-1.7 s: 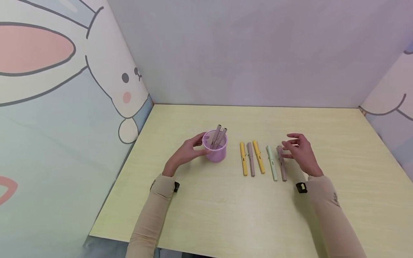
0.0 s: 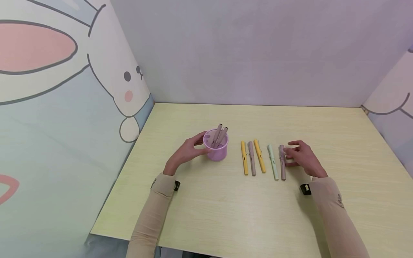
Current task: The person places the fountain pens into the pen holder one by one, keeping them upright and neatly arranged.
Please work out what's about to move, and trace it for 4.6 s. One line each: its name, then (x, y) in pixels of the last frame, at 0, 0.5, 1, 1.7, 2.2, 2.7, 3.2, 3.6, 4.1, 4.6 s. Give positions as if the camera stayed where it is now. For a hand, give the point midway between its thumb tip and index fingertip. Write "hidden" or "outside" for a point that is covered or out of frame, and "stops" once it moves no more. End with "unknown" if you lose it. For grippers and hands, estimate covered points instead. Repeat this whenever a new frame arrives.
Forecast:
mauve fountain pen: (283, 162) (283, 162) (283, 162) (283, 163) (285, 162) (286, 156) (285, 152) (281, 149) (274, 146) (264, 142)
right hand: (289, 146) (287, 147) (285, 150) (284, 153) (287, 151) (291, 144) (291, 139) (288, 136) (280, 134) (270, 129)

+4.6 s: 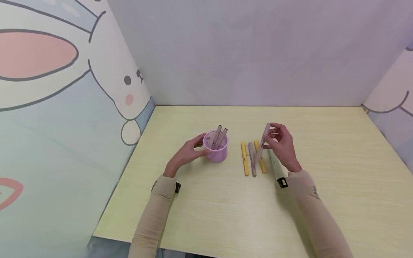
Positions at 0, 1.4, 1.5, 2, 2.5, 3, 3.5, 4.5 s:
mauve fountain pen: (263, 143) (243, 135) (242, 135) (237, 131) (233, 130) (229, 134) (223, 143) (223, 143)
right hand: (269, 130) (250, 122) (249, 122) (244, 119) (241, 119) (238, 123) (240, 125) (261, 131)

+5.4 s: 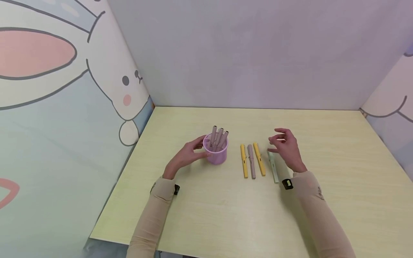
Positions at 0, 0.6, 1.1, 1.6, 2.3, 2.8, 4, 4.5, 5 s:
mint green fountain pen: (273, 166) (273, 166) (273, 166) (273, 166) (273, 166) (272, 164) (272, 164) (270, 153) (262, 146)
right hand: (274, 134) (278, 139) (279, 145) (277, 148) (273, 151) (272, 154) (276, 150) (276, 139) (269, 133)

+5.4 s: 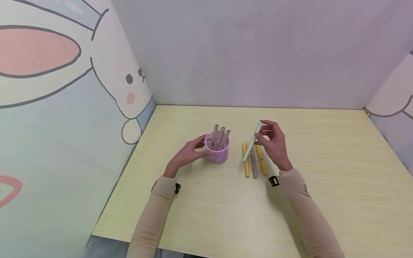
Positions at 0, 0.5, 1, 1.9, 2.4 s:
mint green fountain pen: (252, 141) (244, 137) (238, 132) (225, 146) (225, 146)
right hand: (260, 128) (252, 124) (247, 120) (248, 126) (265, 129)

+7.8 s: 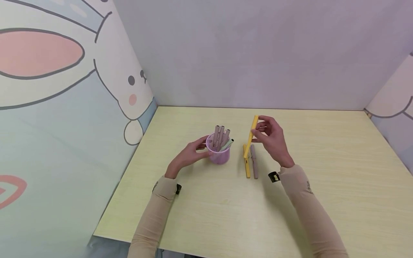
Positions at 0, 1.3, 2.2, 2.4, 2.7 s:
yellow fountain pen: (251, 137) (231, 131) (225, 148) stops
right hand: (256, 125) (237, 121) (250, 131) (256, 137) (260, 146)

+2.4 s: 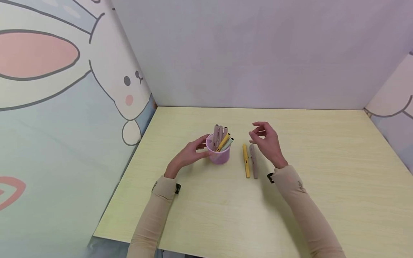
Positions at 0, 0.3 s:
right hand: (253, 129) (257, 138)

